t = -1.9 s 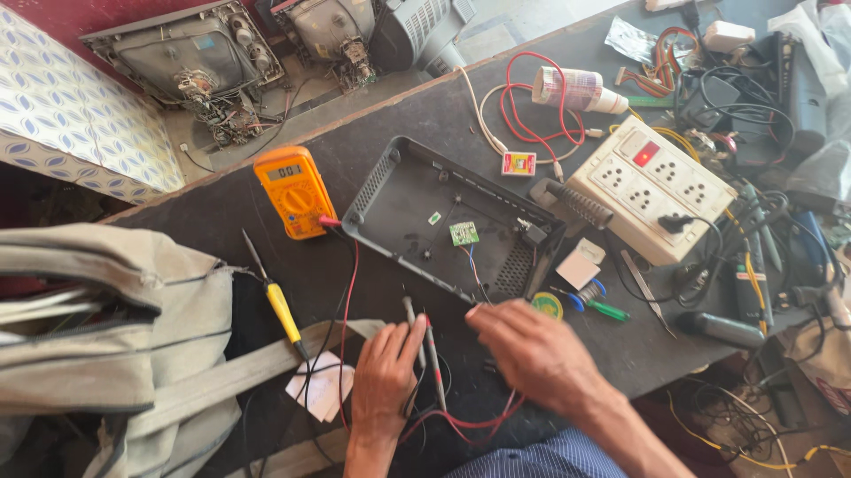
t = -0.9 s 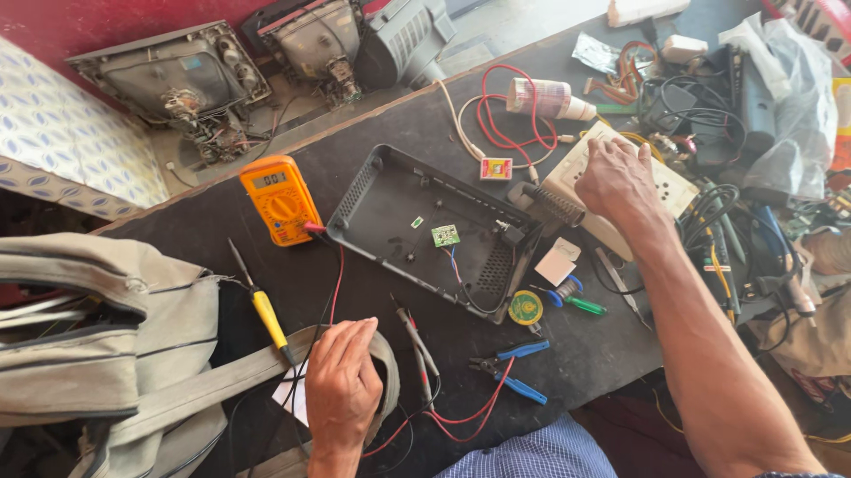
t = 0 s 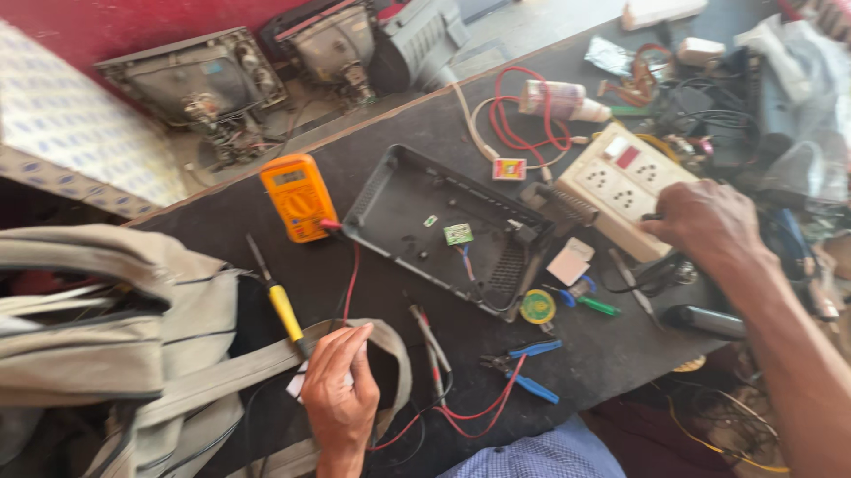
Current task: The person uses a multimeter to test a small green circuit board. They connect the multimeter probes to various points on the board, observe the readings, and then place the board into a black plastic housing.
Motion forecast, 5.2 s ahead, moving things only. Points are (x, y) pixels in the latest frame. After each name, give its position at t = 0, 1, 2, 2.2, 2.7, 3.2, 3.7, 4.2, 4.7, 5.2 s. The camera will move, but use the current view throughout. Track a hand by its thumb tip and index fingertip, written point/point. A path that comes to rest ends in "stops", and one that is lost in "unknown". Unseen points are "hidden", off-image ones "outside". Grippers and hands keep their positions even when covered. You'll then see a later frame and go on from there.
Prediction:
small green circuit board with wires: (457, 234) (457, 234) (457, 234) (457, 234) (456, 255) (470, 273) (477, 302) (477, 307) (467, 318) (463, 332)
grey multimeter probe with black lead: (431, 337) (431, 346) (374, 315) (388, 311) (413, 334) (402, 353) stops
black power plug with cord: (656, 219) (662, 226) (674, 249) stops
left hand: (358, 342)/(365, 327) (413, 343)/(432, 326) (382, 326)/(378, 315) (397, 316)/(394, 303) (396, 363)/(406, 320) (432, 334)/(396, 271) (469, 349)/(449, 273) (467, 338)/(455, 291) (459, 346)/(448, 306) (460, 362)/(449, 315)
right hand: (639, 231)/(665, 223) (659, 229)/(670, 225) (450, 388)/(433, 363) (459, 328)/(462, 311) (480, 275)/(482, 268) (519, 294)/(508, 283) (535, 316)/(519, 305) (537, 317)/(519, 309) (526, 323)/(509, 314) (517, 333)/(502, 323)

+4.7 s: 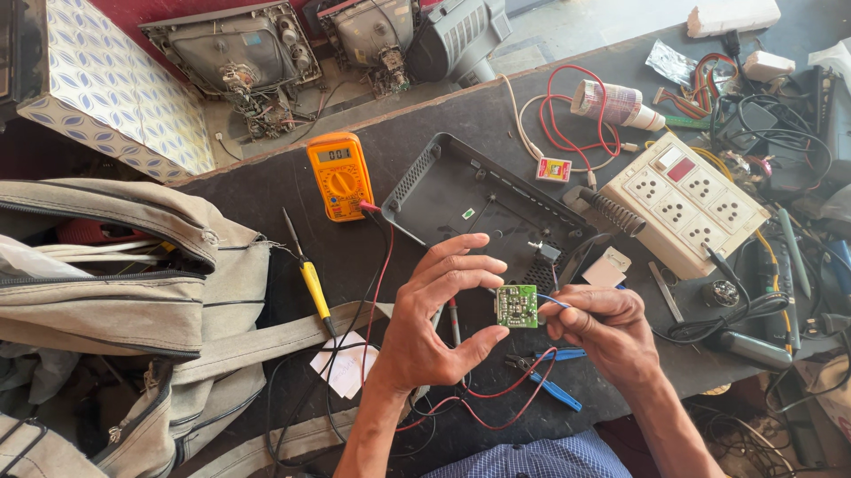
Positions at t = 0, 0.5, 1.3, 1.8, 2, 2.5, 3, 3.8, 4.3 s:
small green circuit board with wires: (517, 305) (512, 319) (515, 327) (513, 329) (512, 330) (513, 327) (512, 329) (520, 335) (519, 337)
left hand: (502, 334)/(496, 292) (504, 350)/(497, 302) (510, 360)/(498, 309) (510, 364)/(498, 309) (509, 364)/(496, 310) (510, 362)/(497, 308) (510, 365)/(497, 310) (517, 377)/(510, 322) (517, 377)/(505, 319)
right hand: (564, 319)/(546, 308) (554, 328)/(539, 317) (550, 335)/(538, 323) (547, 338)/(535, 324) (547, 337)/(535, 323) (549, 336)/(537, 321) (546, 336)/(534, 320) (547, 338)/(536, 319) (549, 343)/(538, 319)

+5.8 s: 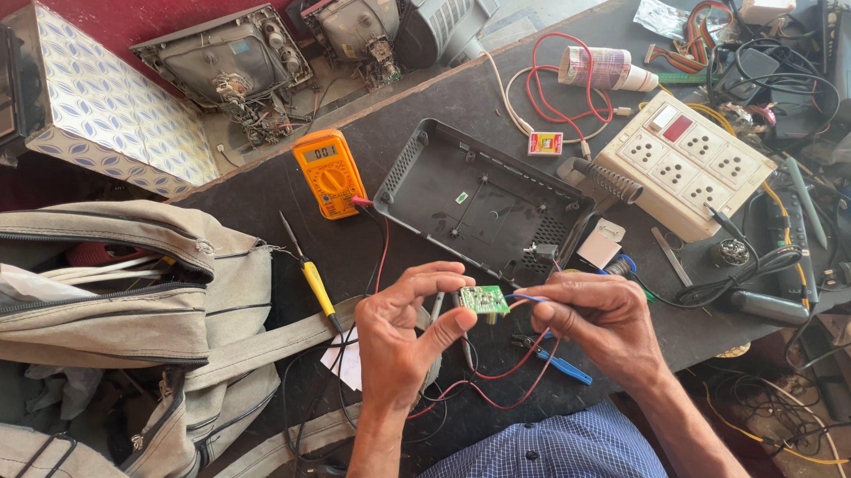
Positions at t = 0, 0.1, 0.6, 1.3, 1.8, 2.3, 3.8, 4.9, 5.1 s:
left hand: (473, 317)/(463, 285) (467, 306)/(462, 287) (456, 295)/(476, 305) (464, 299)/(481, 309) (470, 301)/(479, 302) (458, 290)/(482, 305) (500, 346)/(471, 301) stops
right hand: (535, 311)/(522, 293) (536, 302)/(523, 289) (534, 284)/(526, 284) (533, 277)/(525, 277) (533, 277)/(524, 279) (533, 273)/(522, 272) (544, 294)/(532, 281) stops

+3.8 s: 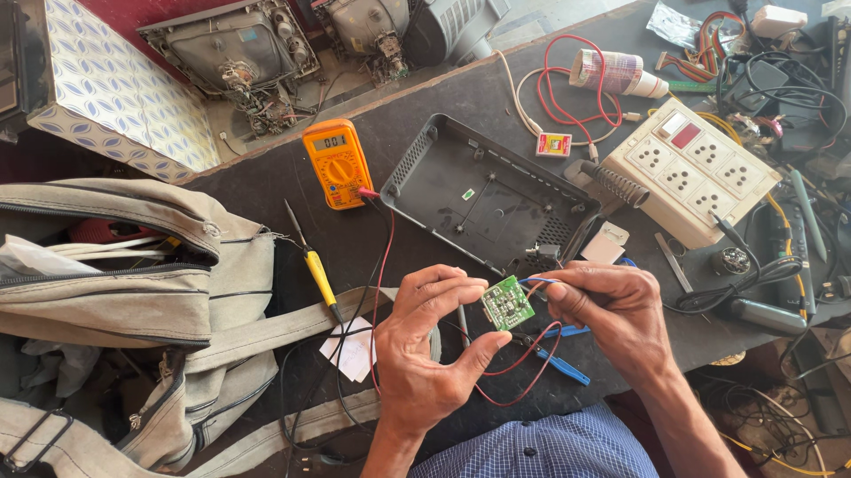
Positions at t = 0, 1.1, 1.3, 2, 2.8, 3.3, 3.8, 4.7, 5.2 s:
small green circuit board with wires: (507, 303) (505, 303) (504, 303) (500, 300) (498, 298) (494, 296) (497, 296) (506, 300) (499, 287)
left hand: (507, 340)/(480, 294) (508, 339)/(481, 295) (507, 338)/(481, 294) (501, 337)/(478, 286) (500, 333)/(477, 286) (490, 323)/(470, 284) (482, 309)/(476, 295) (469, 301)/(488, 314) (472, 309)/(483, 307)
right hand: (551, 292)/(539, 279) (551, 294)/(539, 283) (550, 294)/(538, 283) (549, 293)/(537, 282) (547, 288)/(546, 266) (539, 304)/(543, 281) (532, 301)/(535, 281) (547, 281)/(546, 266) (543, 279)/(540, 265)

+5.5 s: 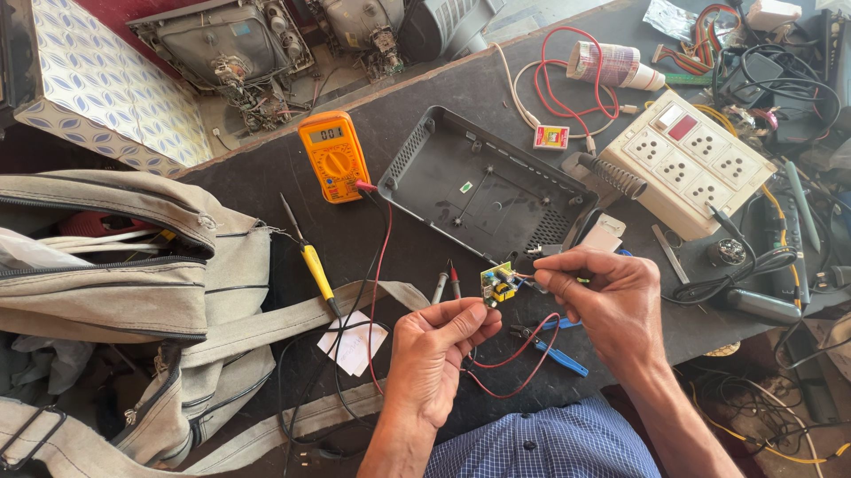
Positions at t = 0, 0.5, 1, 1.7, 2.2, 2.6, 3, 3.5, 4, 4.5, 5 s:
small green circuit board with wires: (499, 283) (495, 283) (488, 287) (506, 283) (507, 287) (510, 264) (507, 261) (504, 262) (500, 264) (500, 278) (500, 276)
left hand: (476, 307)/(482, 302) (473, 306)/(477, 304) (462, 301)/(469, 305) (486, 321)/(469, 268) (494, 308)/(492, 274) (500, 292)/(484, 240) (495, 284)/(476, 242) (492, 281)/(475, 245) (487, 290)/(474, 243) (463, 270)/(475, 275) (470, 278)/(491, 274)
right hand: (541, 276)/(539, 262) (540, 282)/(535, 267) (531, 291)/(526, 284) (553, 285)/(550, 275) (558, 285)/(555, 274) (559, 254)/(554, 244) (553, 256)/(549, 244) (549, 257)/(545, 247) (550, 268)/(547, 252) (552, 274)/(555, 263) (550, 272)/(555, 263)

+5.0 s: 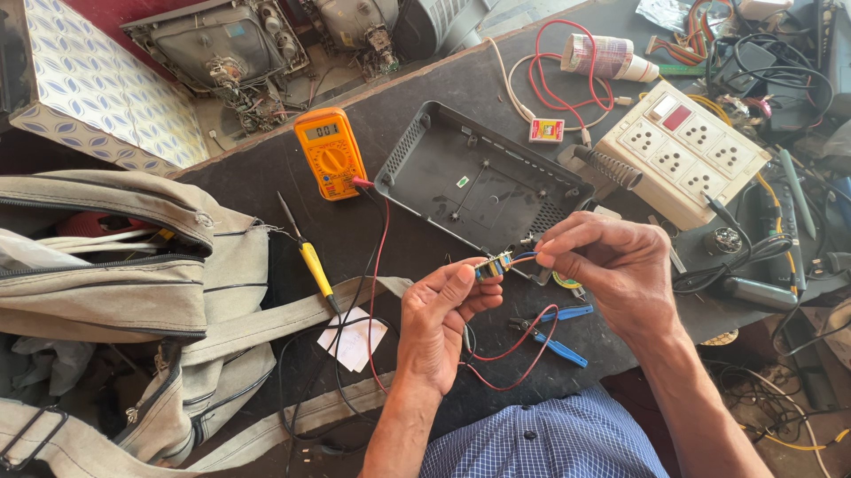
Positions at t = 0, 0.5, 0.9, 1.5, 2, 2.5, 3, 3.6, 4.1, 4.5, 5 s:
small green circuit board with wires: (493, 267) (504, 275) (502, 276) (513, 293) (510, 288) (498, 280) stops
left hand: (463, 270)/(484, 265) (505, 308)/(479, 262) (503, 308)/(479, 258) (497, 325)/(507, 309) (502, 315)/(487, 278) (494, 305)/(473, 261) stops
right hand: (542, 261)/(547, 252) (550, 266)/(554, 255) (551, 267)/(556, 253) (558, 274)/(563, 264) (555, 271)/(561, 262) (547, 265)/(550, 251) stops

